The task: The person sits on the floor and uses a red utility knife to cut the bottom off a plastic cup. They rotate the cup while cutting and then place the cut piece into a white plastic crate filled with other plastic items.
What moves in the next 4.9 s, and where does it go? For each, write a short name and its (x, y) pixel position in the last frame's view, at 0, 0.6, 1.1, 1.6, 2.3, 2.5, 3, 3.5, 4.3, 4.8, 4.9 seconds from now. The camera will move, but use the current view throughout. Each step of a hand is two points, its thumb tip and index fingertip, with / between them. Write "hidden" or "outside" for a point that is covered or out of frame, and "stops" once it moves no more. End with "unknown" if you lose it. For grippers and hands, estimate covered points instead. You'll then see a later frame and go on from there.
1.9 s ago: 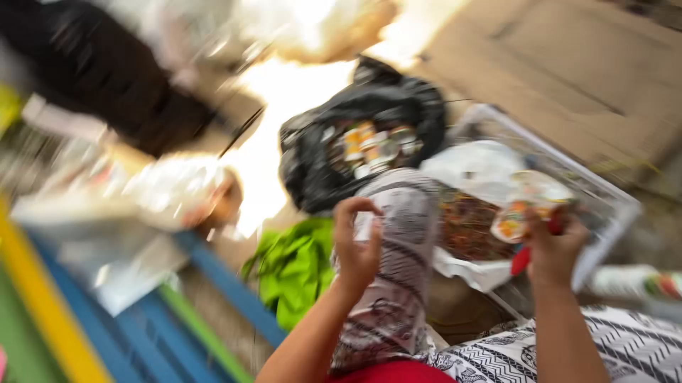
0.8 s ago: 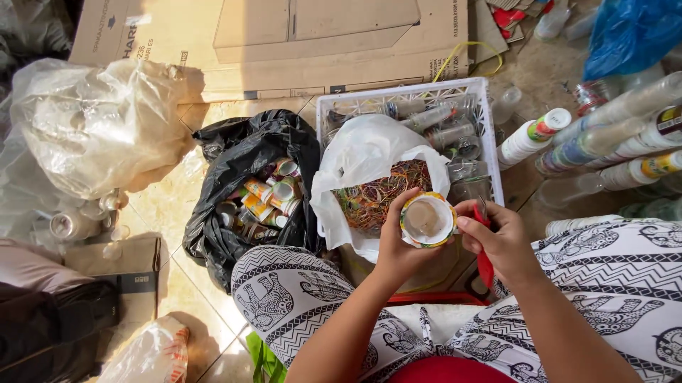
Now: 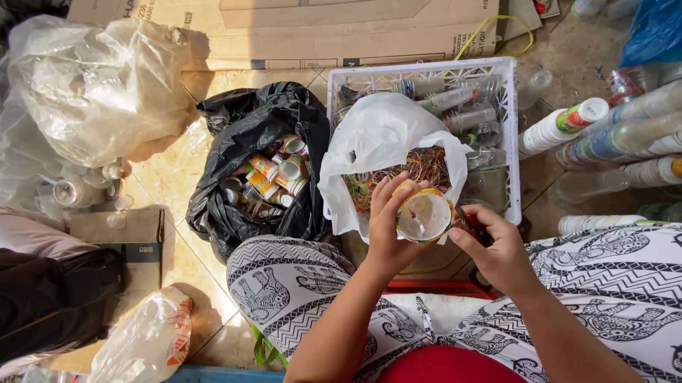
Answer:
white plastic cup with orange label: (424, 214) (438, 215) (444, 192) (439, 182) (408, 192) (415, 202) (425, 198) (421, 195) (415, 190) (425, 187) (426, 186)
red utility knife: (472, 229) (489, 244) (493, 226) (487, 224) (472, 254) (467, 251) (466, 257) (466, 227) (466, 221) (471, 246) (469, 246)
left hand: (446, 229)/(411, 187) (451, 236)/(429, 187) (409, 189)/(437, 200) (427, 206)/(452, 197) (427, 237)/(419, 185) (431, 249)/(428, 193) (434, 247)/(432, 195) (427, 242)/(425, 190) (424, 237)/(419, 182) (447, 227)/(425, 180) (447, 226)/(425, 180)
right hand: (450, 228)/(448, 220) (462, 229)/(466, 217) (464, 221)/(469, 220) (457, 219)/(466, 214) (466, 206)/(456, 224) (464, 207)/(452, 235) (460, 215)/(444, 232) (465, 208)/(457, 227) (454, 213)/(454, 216) (463, 200)/(451, 221) (461, 199)/(448, 221)

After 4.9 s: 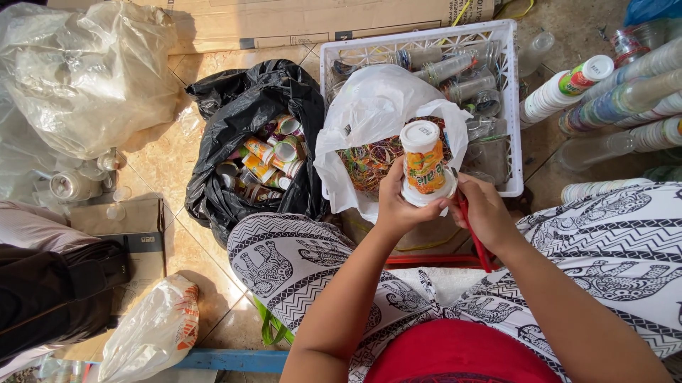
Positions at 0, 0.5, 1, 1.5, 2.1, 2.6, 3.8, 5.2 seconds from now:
red utility knife: (470, 223) (471, 228) (472, 202) (466, 201) (466, 205) (462, 213) (454, 192) (474, 180)
left hand: (448, 203)/(424, 157) (454, 207)/(427, 161) (450, 211)/(426, 162) (450, 212)/(424, 163) (446, 214)/(424, 160) (444, 214)/(423, 162) (450, 194)/(415, 153) (451, 184)/(426, 150)
right hand: (461, 176)/(448, 199) (465, 175)/(447, 199) (480, 163)/(462, 195) (471, 168)/(461, 206) (465, 165)/(459, 204) (456, 165)/(449, 207) (457, 165)/(450, 205) (484, 159)/(471, 199)

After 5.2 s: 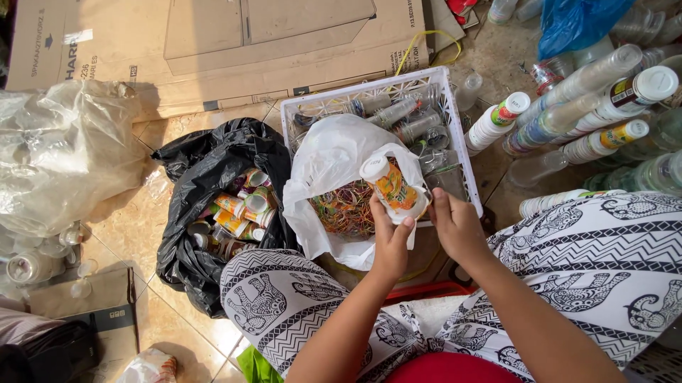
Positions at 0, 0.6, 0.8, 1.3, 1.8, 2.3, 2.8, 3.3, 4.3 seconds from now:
white plastic cup with orange label: (392, 188) (398, 194) (399, 193) (395, 204) (392, 201) (390, 200) (387, 200) (385, 199) (386, 189)
red utility knife: (435, 209) (442, 211) (443, 212) (433, 222) (431, 220) (433, 218) (431, 216) (427, 218) (428, 211)
left hand: (414, 216)/(388, 186) (426, 226)/(393, 176) (433, 235)/(402, 185) (425, 248)/(403, 196) (427, 237)/(403, 198) (428, 231)/(400, 201) (427, 226)/(394, 197) (423, 225)/(388, 190) (408, 229)/(383, 182)
right hand: (440, 189)/(435, 226) (450, 187)/(442, 227) (453, 186)/(442, 227) (437, 193)/(436, 236) (438, 194)/(437, 237) (438, 193)/(438, 235) (438, 196)/(436, 236) (426, 201)/(429, 234) (424, 181)/(422, 222)

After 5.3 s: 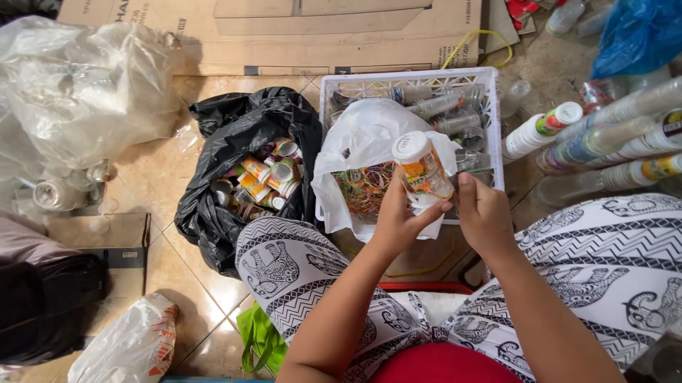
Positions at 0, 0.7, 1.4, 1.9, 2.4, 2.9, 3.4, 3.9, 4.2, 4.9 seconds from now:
white plastic cup with orange label: (423, 170) (419, 168) (424, 163) (427, 156) (573, 124) (561, 126) (558, 126) (545, 122) (534, 118) (530, 123)
red utility knife: (460, 194) (453, 197) (457, 196) (472, 178) (628, 174) (625, 176) (616, 170) (594, 166) stops
left hand: (454, 210)/(423, 161) (440, 210)/(421, 163) (449, 203)/(427, 160) (458, 192)/(437, 162) (588, 179)/(579, 144) (589, 179)/(572, 140) (589, 180)/(567, 143) (585, 169)/(555, 124) (575, 167)/(541, 122) (571, 171)/(537, 115)
right hand: (471, 170)/(463, 212) (464, 175)/(461, 217) (467, 175)/(468, 214) (476, 167)/(477, 201) (659, 163)/(612, 201) (655, 162)/(605, 196) (650, 156)/(595, 191) (619, 153)/(580, 190) (617, 154)/(579, 190) (611, 156)/(574, 189)

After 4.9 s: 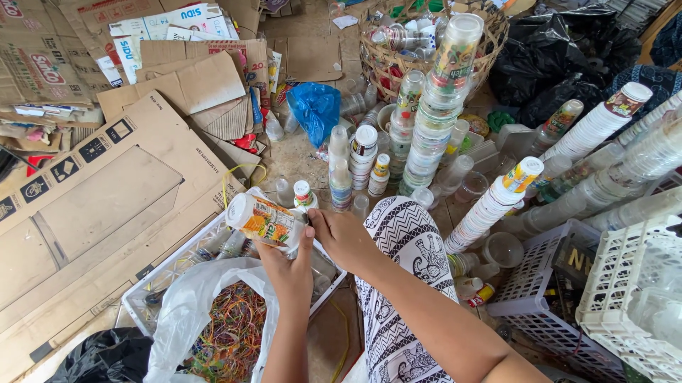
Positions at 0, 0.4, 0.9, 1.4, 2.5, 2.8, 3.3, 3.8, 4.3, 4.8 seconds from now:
white plastic cup with orange label: (266, 222) (271, 220) (264, 242) (246, 269) (244, 270) (243, 270) (256, 272) (252, 273) (248, 290) (237, 314)
red utility knife: (312, 222) (316, 220) (305, 244) (285, 263) (286, 263) (286, 263) (299, 261) (302, 272) (295, 284) (290, 300)
left hand: (311, 230)/(270, 214) (314, 239)/(276, 217) (299, 264)/(275, 244) (285, 283)/(255, 267) (282, 285)/(250, 265) (281, 285)/(249, 264) (294, 284)/(260, 261) (297, 289)/(246, 259) (293, 300)/(229, 279) (293, 312)/(222, 303)
right hand: (312, 212)/(321, 238) (320, 201)/(325, 237) (303, 233)/(311, 255) (285, 256)/(295, 278) (286, 258)/(298, 278) (286, 258)/(298, 278) (294, 255)/(305, 277) (297, 252)/(314, 285) (287, 266)/(313, 297) (279, 283)/(305, 311)

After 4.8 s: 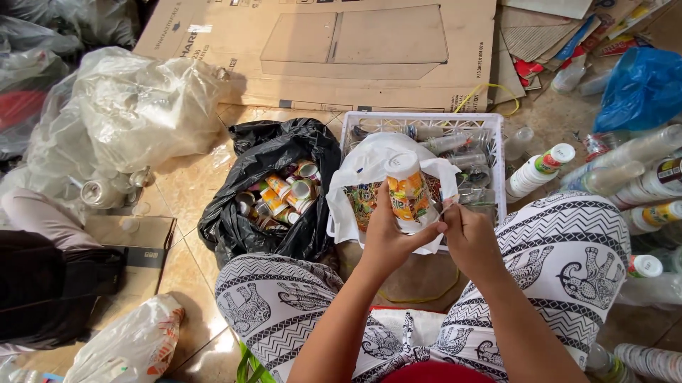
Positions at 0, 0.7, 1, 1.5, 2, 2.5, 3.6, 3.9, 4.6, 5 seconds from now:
white plastic cup with orange label: (409, 193) (420, 208) (424, 202) (398, 217) (391, 221) (386, 222) (385, 221) (384, 220) (383, 216) (383, 214)
red utility knife: (445, 221) (462, 233) (471, 256) (431, 243) (427, 249) (423, 247) (420, 243) (419, 242) stops
left hand: (450, 232)/(404, 176) (446, 247)/(415, 193) (449, 251)/(422, 194) (414, 253)/(406, 225) (412, 260)/(400, 224) (405, 257)/(390, 221) (407, 256)/(387, 216) (411, 251)/(388, 216) (411, 247)/(383, 207) (413, 244)/(382, 203)
right hand: (450, 202)/(447, 239) (470, 213)/(460, 251) (474, 214)/(462, 252) (437, 224)/(436, 263) (428, 232)/(432, 270) (426, 230)/(428, 270) (423, 226)/(428, 265) stops

